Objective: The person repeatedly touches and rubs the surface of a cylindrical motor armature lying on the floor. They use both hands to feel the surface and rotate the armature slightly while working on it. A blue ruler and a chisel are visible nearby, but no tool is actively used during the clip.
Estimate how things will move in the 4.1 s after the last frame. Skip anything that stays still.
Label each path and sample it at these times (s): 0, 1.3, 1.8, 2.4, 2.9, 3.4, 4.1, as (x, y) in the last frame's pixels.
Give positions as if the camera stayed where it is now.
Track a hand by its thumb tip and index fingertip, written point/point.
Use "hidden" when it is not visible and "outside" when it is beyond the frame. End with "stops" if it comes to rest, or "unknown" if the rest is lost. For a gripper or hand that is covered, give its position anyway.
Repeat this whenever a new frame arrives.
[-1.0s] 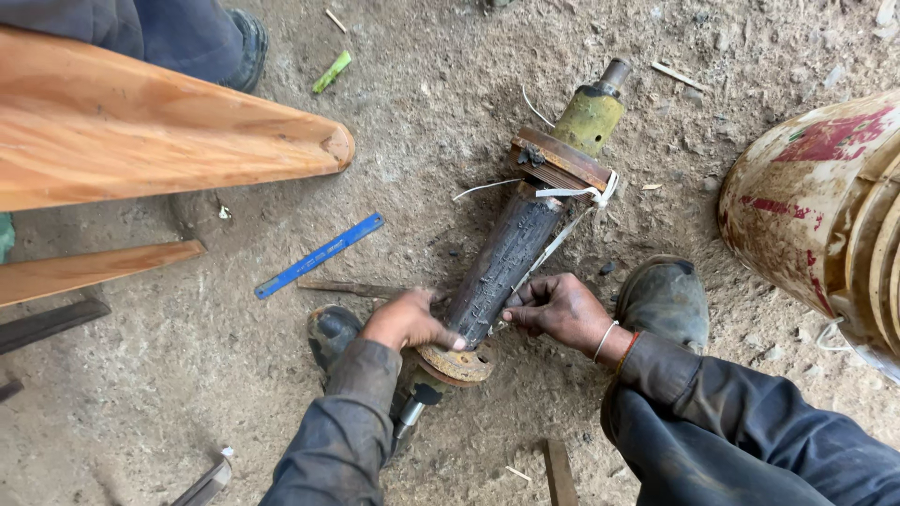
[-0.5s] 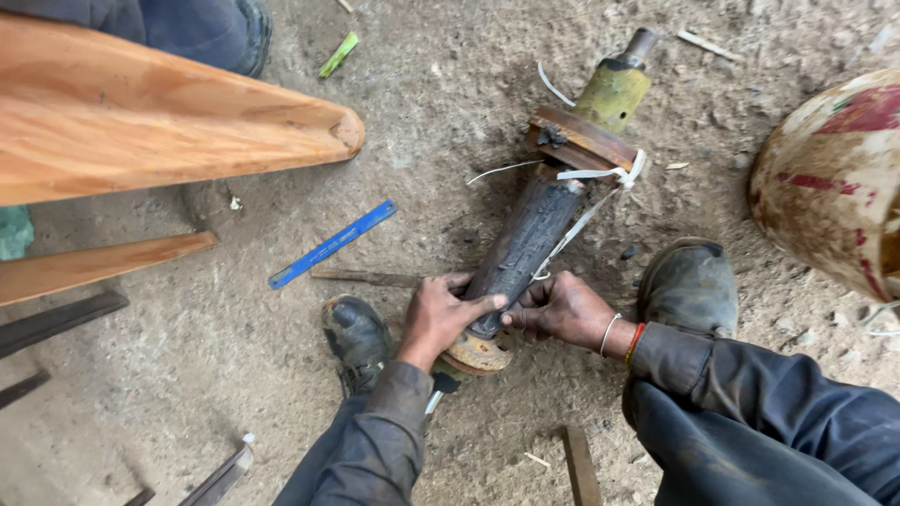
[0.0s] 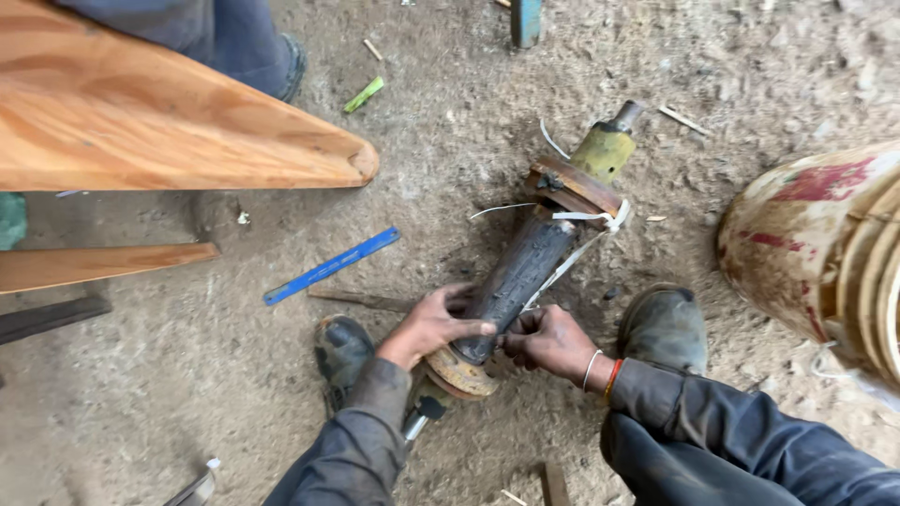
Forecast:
left hand: (498, 326)/(472, 284) (500, 276)/(498, 268) (528, 334)/(530, 319) (526, 277)/(512, 269) (511, 283)/(496, 260) (518, 284)/(503, 254) (531, 232)/(518, 239)
right hand: (490, 334)/(499, 346) (531, 300)/(525, 319) (532, 319)/(512, 329) (555, 301)/(533, 306) (559, 299)/(536, 304) (558, 302)/(534, 305) (545, 307)/(538, 319)

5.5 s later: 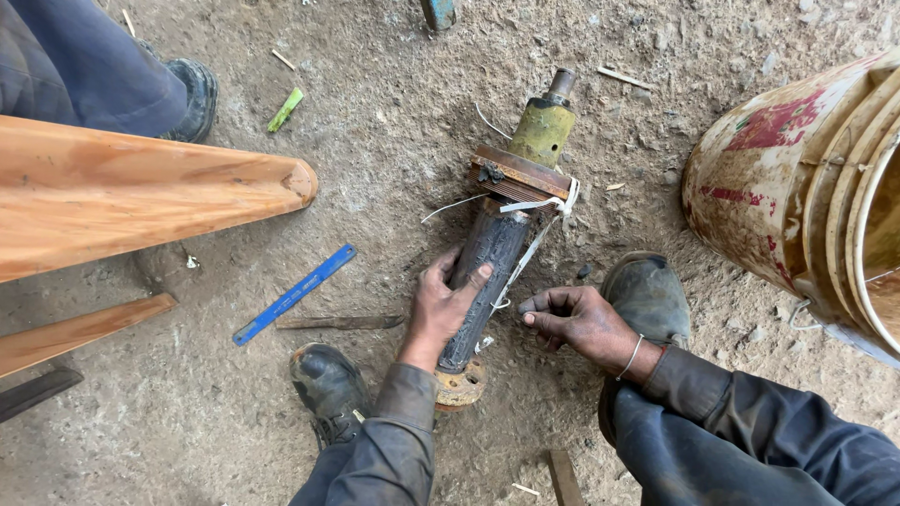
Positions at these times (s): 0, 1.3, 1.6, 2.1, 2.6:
left hand: (490, 271)/(476, 257) (484, 283)/(476, 243) (491, 290)/(472, 241) (481, 314)/(455, 252) (475, 292)/(455, 252)

